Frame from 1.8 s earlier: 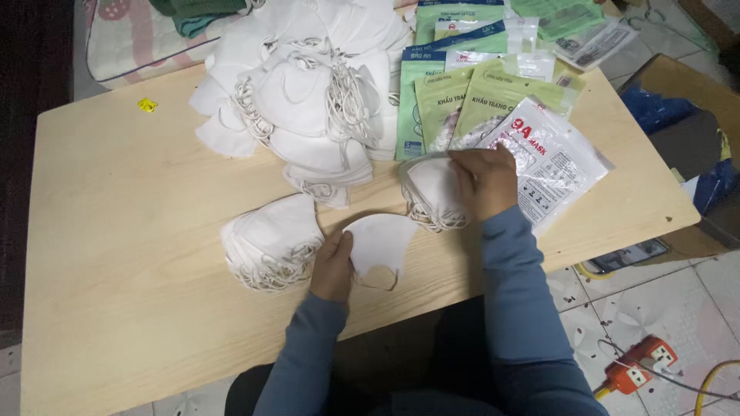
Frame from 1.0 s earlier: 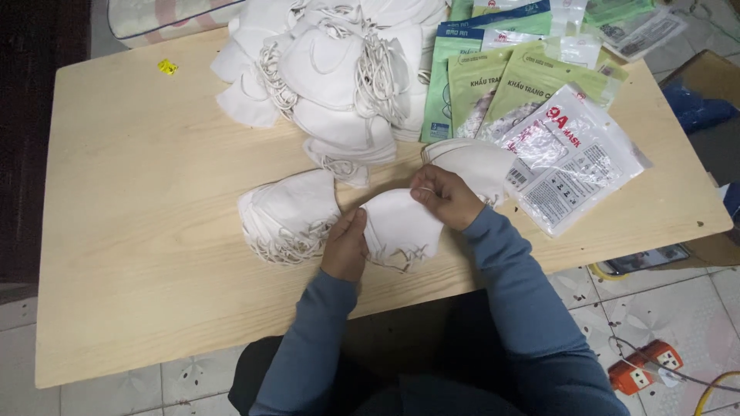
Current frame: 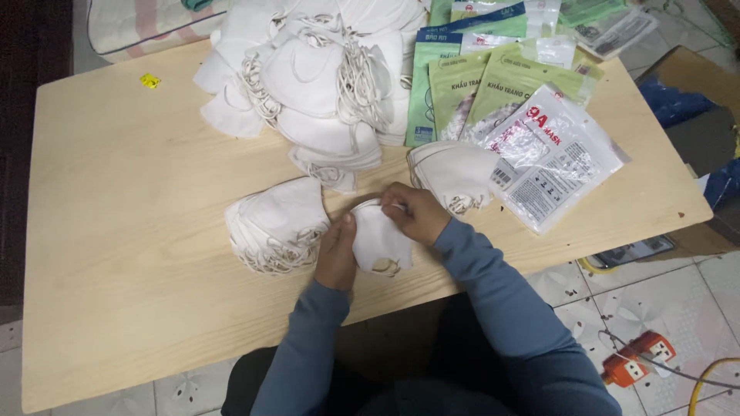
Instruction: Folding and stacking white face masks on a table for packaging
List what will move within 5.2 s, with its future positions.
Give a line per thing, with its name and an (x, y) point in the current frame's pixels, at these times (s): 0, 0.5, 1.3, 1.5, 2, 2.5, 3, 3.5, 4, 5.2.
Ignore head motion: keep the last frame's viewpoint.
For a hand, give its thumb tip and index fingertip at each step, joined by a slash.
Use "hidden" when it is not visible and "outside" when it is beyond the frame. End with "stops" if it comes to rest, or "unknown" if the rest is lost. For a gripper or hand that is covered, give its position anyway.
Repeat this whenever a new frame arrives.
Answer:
white face mask: (454, 171) (454, 171) (454, 171) (454, 171) (442, 177) (416, 196) (374, 233) (383, 229) (372, 246) hidden
white face mask: hidden hidden hidden hidden hidden hidden (445, 166) (445, 166) (445, 166) (410, 209)
left hand: (346, 211)/(366, 211) (360, 219)/(363, 214) (362, 217)/(366, 206) (357, 220)/(362, 211) (355, 220)/(361, 209) (350, 220)/(358, 210) (342, 216)/(356, 211) (341, 214)/(354, 210) (352, 218)/(361, 212) (346, 217)/(356, 208)
right hand: (381, 208)/(381, 201) (388, 277)/(366, 264) (455, 177)/(458, 146) (453, 176)/(460, 151) (458, 158)/(458, 149) (443, 158)/(446, 152) (399, 194)/(399, 190) (414, 186)/(413, 182) (388, 205)/(392, 198) (422, 179)/(422, 169)

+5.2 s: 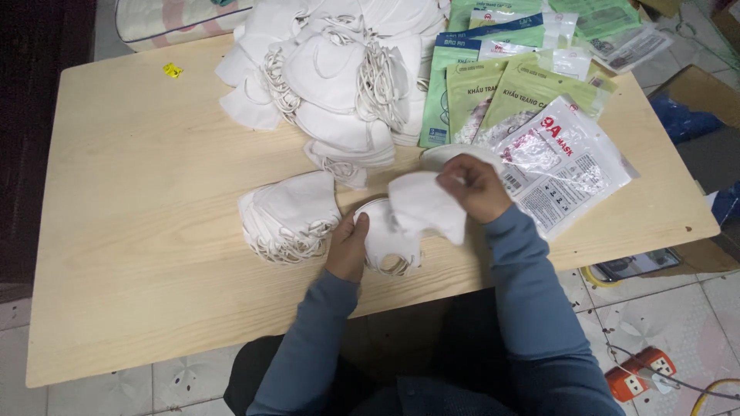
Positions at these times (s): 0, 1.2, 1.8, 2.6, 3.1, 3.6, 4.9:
stack of white face masks: (387, 237) (396, 230) (394, 238) (399, 235) (395, 233) (408, 233) (403, 233)
white face mask: (427, 206) (396, 227) hidden hidden hidden hidden hidden
white face mask: (457, 158) (450, 172) (410, 210) (404, 226) (398, 230) hidden hidden
white face mask: hidden hidden (461, 165) (461, 165) (461, 165) (450, 170) (406, 224)
left hand: (363, 210)/(372, 202) (369, 213)/(375, 201) (362, 210)/(369, 198) (363, 208)/(374, 201) (356, 203)/(370, 198) (381, 221)/(380, 192) (368, 213)/(376, 209)
right hand: (440, 177)/(441, 167) (460, 173)/(477, 145) (426, 191)/(428, 184) (413, 200)/(415, 196) (404, 208)/(408, 200) (468, 173)/(484, 141) (420, 194)/(421, 181)

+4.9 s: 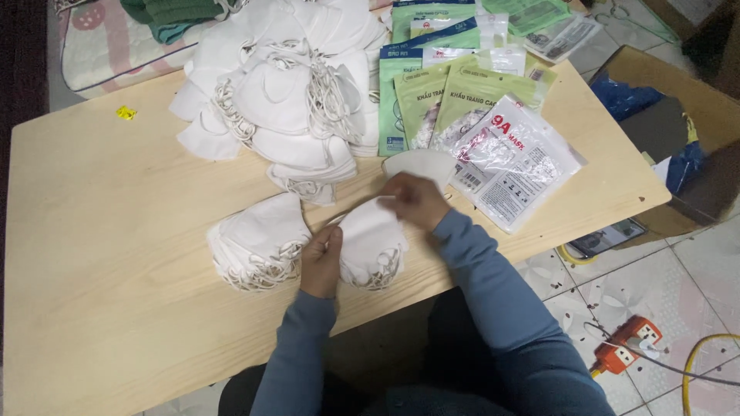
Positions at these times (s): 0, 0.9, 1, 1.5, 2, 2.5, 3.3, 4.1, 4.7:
white face mask: (420, 166) (409, 179) (409, 179) (408, 170) (367, 229) (363, 238) hidden hidden hidden
white face mask: hidden hidden hidden hidden (399, 176) (399, 176) (390, 184) (356, 239) hidden
left hand: (333, 229)/(341, 223) (320, 231)/(325, 231) (319, 230)/(324, 230) (328, 229)/(332, 220) stops
right hand: (381, 202)/(380, 190) (433, 163)/(431, 157) (433, 163)/(430, 159) (439, 149)/(442, 147) (385, 192)/(386, 189) (414, 169)/(422, 151) (426, 157)/(430, 151) (406, 173)/(410, 156) (427, 158)/(430, 150)

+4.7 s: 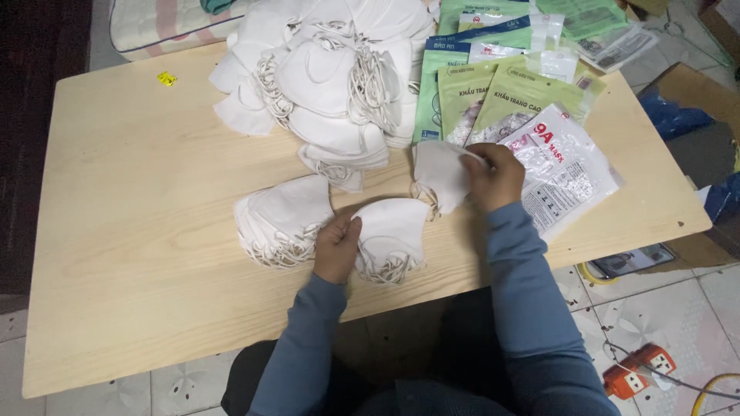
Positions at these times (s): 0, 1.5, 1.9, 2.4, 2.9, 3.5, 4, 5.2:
stack of white face masks: (390, 235) (389, 241) (388, 240) (387, 229) (355, 214) (345, 222) (373, 229) (363, 222)
small pile of white face masks: hidden hidden hidden hidden (381, 264) (417, 194) (399, 193) (399, 193)
white face mask: (444, 172) (386, 235) hidden hidden hidden hidden hidden hidden
white face mask: hidden (418, 203) (388, 235) hidden hidden hidden hidden hidden
left hand: (356, 217)/(364, 213) (364, 217)/(365, 195) (362, 219)/(363, 204) (353, 223)/(353, 203) (305, 209)/(314, 202) (299, 207)/(306, 206) (331, 211)/(340, 209) (322, 210)/(333, 198)
right hand: (465, 157)/(470, 149) (426, 184)/(431, 176) (397, 208)/(397, 200) (406, 192)/(409, 186) (381, 241)/(391, 201) (429, 187)/(431, 157) (398, 198)/(389, 188) (418, 195)/(419, 185)

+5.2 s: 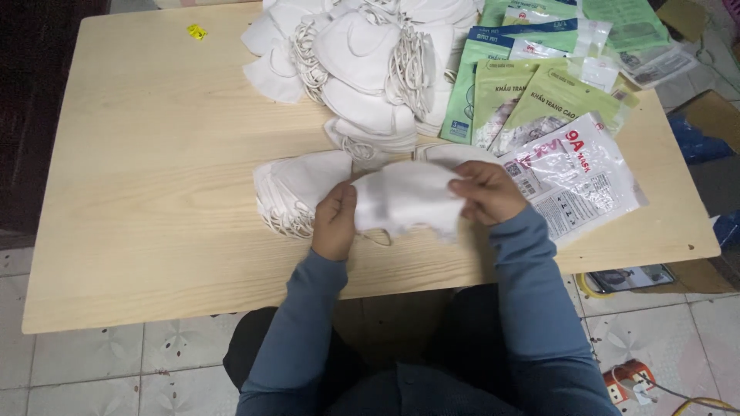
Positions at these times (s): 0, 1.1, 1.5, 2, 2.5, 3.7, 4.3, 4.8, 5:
stack of white face masks: (387, 202) (397, 218) (391, 214) (394, 216) stops
white face mask: hidden (446, 171) (450, 181) (396, 211) hidden hidden hidden hidden hidden
left hand: (349, 184)/(360, 175) (369, 191)/(381, 188) (362, 191)/(374, 182) (365, 191)/(377, 184) stops
right hand: (448, 182)/(449, 173) (458, 174)/(475, 149) (449, 178)/(455, 160) (395, 207)/(410, 195) (456, 174)/(482, 143) (416, 183)/(419, 178) (461, 174)/(479, 146) (471, 165)/(477, 149) (459, 176)/(470, 152)

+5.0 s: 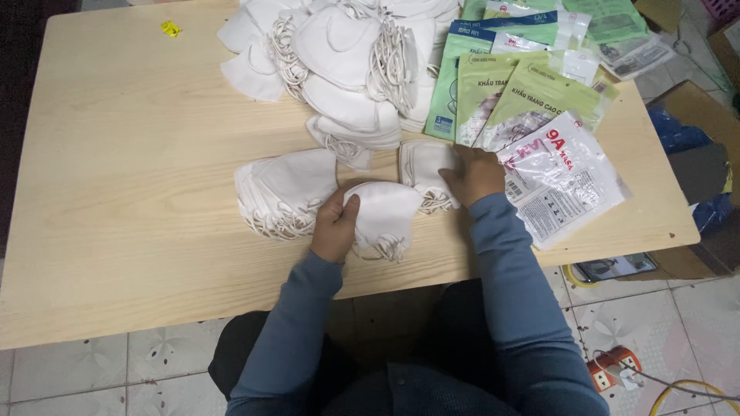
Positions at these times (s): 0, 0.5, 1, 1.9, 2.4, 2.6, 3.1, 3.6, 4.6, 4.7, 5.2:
white face mask: (429, 168) (446, 164) (430, 187) (384, 206) (385, 207) (411, 188) (392, 221) hidden hidden hidden hidden
white face mask: hidden hidden hidden hidden hidden hidden (440, 159) (429, 164) (391, 217) stops
left hand: (352, 193)/(362, 180) (349, 191)/(357, 177) (349, 192)/(358, 177) (348, 189)/(360, 180) (348, 191)/(363, 189) (344, 189)/(360, 186) (370, 200)/(372, 185) (361, 208)/(382, 205) (363, 199)/(370, 198) (358, 203)/(363, 201) (370, 200)/(373, 196)
right hand: (444, 172)/(455, 148) (453, 153)/(465, 140) (437, 163)/(440, 147) (402, 177)/(399, 171) (403, 184)/(404, 177) (435, 168)/(439, 158) (402, 191)/(404, 178) (442, 171)/(459, 142) (400, 188)/(404, 180) (419, 172)/(422, 160) (440, 175)/(458, 142)

